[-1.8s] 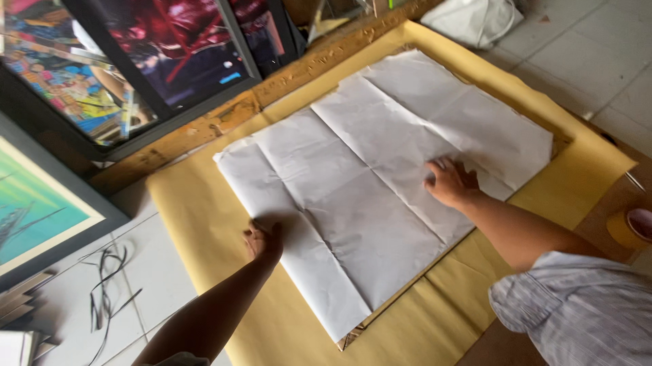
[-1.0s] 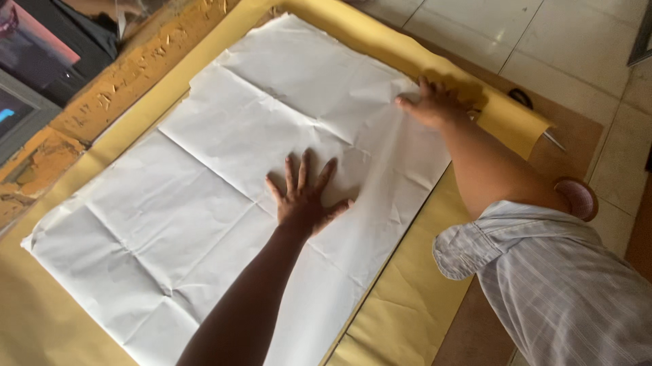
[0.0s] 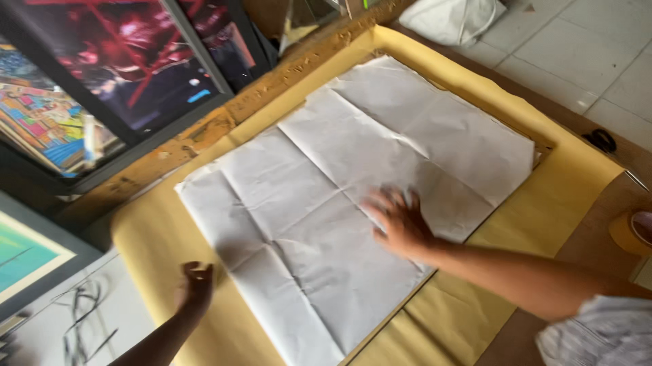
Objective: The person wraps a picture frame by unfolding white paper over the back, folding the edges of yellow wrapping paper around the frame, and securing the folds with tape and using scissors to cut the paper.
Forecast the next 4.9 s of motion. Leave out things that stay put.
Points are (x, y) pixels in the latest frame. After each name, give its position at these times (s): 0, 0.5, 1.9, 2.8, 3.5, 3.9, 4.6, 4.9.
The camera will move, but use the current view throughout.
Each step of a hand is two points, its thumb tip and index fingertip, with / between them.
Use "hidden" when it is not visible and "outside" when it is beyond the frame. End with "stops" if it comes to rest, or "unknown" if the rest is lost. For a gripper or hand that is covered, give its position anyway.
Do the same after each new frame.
picture frame covered in white paper: (346, 193) (339, 195) (364, 185) stops
yellow wrapping paper: (183, 254) (183, 254) (211, 331) (276, 294) (257, 273) (243, 255) (244, 253) (249, 257)
left hand: (217, 263)/(206, 262) (231, 254)/(232, 270) (173, 339)/(168, 345) (288, 241)/(291, 239) (239, 235)/(231, 197) (170, 187)/(143, 173) (166, 177)/(161, 176) (223, 198)/(219, 195)
right hand: (378, 223)/(367, 198) (366, 250)/(369, 226) (352, 244)/(373, 239) outside/(283, 350) (332, 344)/(298, 305) (332, 344)/(297, 303) (319, 338)/(300, 300) (323, 341)/(299, 294)

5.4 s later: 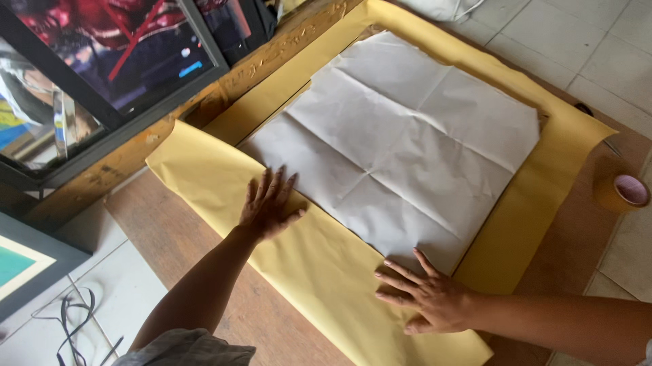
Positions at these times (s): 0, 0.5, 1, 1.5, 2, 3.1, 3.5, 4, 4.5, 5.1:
picture frame covered in white paper: (387, 153) (387, 153) (387, 153) (387, 153) (371, 174) (369, 176) (366, 175) (362, 176) (364, 179) (366, 187)
yellow wrapping paper: (301, 254) (315, 262) (354, 310) (237, 364) (246, 272) stops
left hand: (303, 210)/(294, 173) (365, 321)/(370, 269) (347, 289)/(369, 254) outside (227, 274)/(218, 284) (232, 245)/(241, 248) (243, 242)/(244, 242) (256, 214)/(211, 233) (249, 215)/(226, 234) (240, 257)/(212, 233)
right hand: (401, 330)/(373, 292) (413, 323)/(392, 292) (404, 307)/(421, 305) (407, 308)/(418, 311) (478, 202)/(488, 213) (516, 156)/(534, 150) (499, 117)/(507, 107) (499, 111)/(512, 101) (507, 118)/(528, 114) (514, 133)/(532, 126)

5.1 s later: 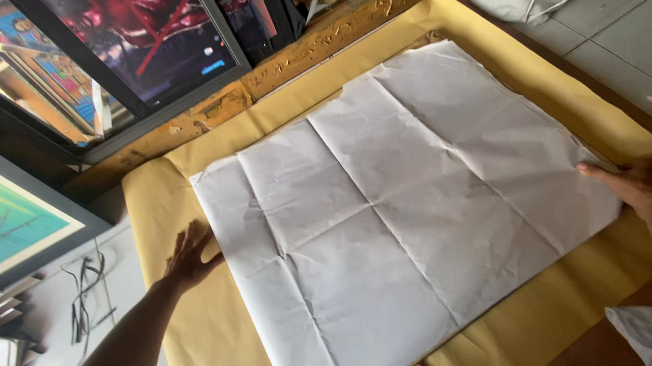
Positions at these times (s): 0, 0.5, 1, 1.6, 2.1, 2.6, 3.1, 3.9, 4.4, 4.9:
picture frame covered in white paper: (377, 203) (386, 192) (395, 180) stops
yellow wrapping paper: (199, 290) (199, 290) (198, 317) (239, 346) (257, 323) (270, 272) (286, 299) (582, 310) stops
roll of brown tape: outside outside outside outside outside outside outside outside outside (634, 326)
left hand: (228, 254)/(211, 225) (227, 255)/(214, 227) (175, 302)/(170, 308) (270, 236)/(276, 244) (300, 252)/(309, 243) (269, 252)/(217, 244) (289, 266)/(265, 230) (623, 250)/(631, 215) (557, 240)/(597, 222) (375, 208)/(388, 199)

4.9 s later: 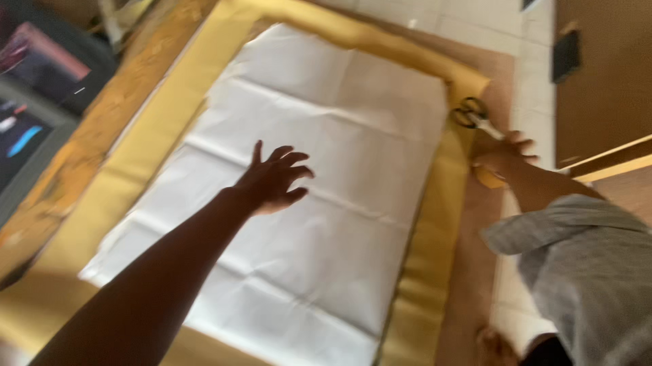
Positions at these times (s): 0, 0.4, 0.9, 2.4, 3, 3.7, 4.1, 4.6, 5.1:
yellow wrapping paper: (194, 348) (194, 348) (194, 348) (187, 328) (224, 301) (228, 305) (212, 314) (227, 304) (237, 302)
black-handled scissors: (483, 124) (480, 167) (392, 253) (409, 283) (430, 230) outside outside stops
roll of brown tape: (490, 171) (474, 221) (411, 312) (410, 364) outside stops
left hand: (305, 192)/(309, 179) (324, 205)/(329, 191) outside (203, 329)/(238, 346) (247, 258)/(251, 254) (245, 259)/(244, 251) (214, 357)/(227, 347) (154, 267)/(163, 228) (163, 218)/(156, 192)
right hand: (479, 163)/(519, 134) (448, 205)/(493, 191) (381, 299)/(433, 269) (389, 337)/(421, 327) (364, 286)/(433, 280) outside/(283, 361) (316, 344)/(335, 306) (326, 344)/(339, 304) (327, 348)/(336, 302)

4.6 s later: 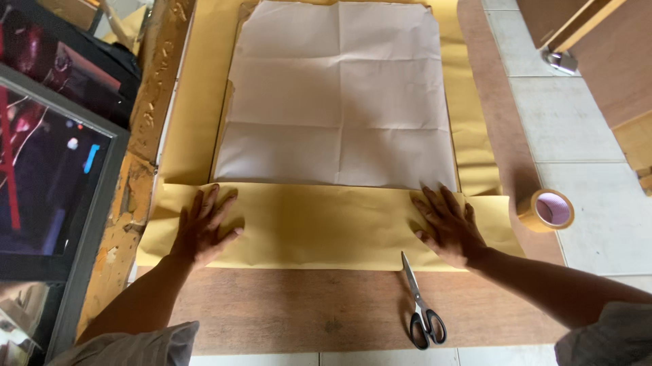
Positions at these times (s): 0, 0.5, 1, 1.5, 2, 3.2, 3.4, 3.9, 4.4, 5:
yellow wrapping paper: (326, 226) (330, 226) (346, 234) (359, 240) (370, 238) (373, 244) (370, 246) (369, 249) stops
roll of brown tape: (546, 210) (546, 210) (546, 210) (546, 210) (585, 205) (444, 217) (440, 211) (453, 210) (451, 221) (452, 214)
left hand: (241, 230)/(235, 194) (227, 192)/(209, 174) (232, 192)/(219, 196) (333, 219)/(331, 206) (413, 242)/(422, 212) (436, 209)/(434, 217) (438, 199)/(433, 212) (452, 201)/(439, 202) (438, 240)/(419, 232) (434, 228)/(433, 225)
right hand: (416, 231)/(413, 199) (419, 233)/(412, 196) (441, 233)/(429, 194) (453, 234)/(448, 193) (571, 205)/(580, 198) (453, 194)/(446, 195) (450, 198)/(442, 190) (433, 231)/(452, 182) (455, 202)/(446, 208) (455, 191)/(441, 200)

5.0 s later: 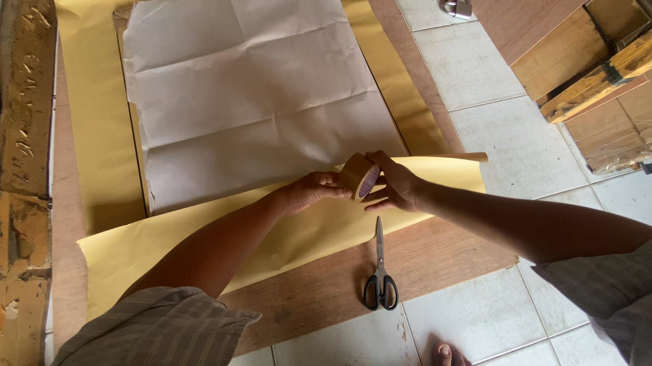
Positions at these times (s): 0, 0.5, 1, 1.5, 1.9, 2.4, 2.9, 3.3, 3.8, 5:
roll of brown tape: (360, 177) (357, 188) (371, 192) (373, 198) (363, 189) (356, 193) (365, 251) (336, 320) (363, 180) (364, 191)
left hand: (352, 194)/(352, 192) (355, 186)/(351, 197) (350, 214)/(357, 203) (352, 212)/(358, 202) (345, 205)/(344, 202) (348, 216)/(342, 213) (352, 214)/(357, 202) (344, 204)/(346, 198) (350, 177)/(350, 165) (350, 229)/(349, 199)
right hand: (365, 153)/(360, 165) (353, 190)/(363, 162) (383, 173)/(369, 183) (385, 176)/(368, 187) (382, 180)/(370, 201) (356, 195)/(357, 167) (358, 201)/(351, 189) (346, 323)/(321, 332) (373, 170)/(379, 180) (361, 216)/(358, 164)

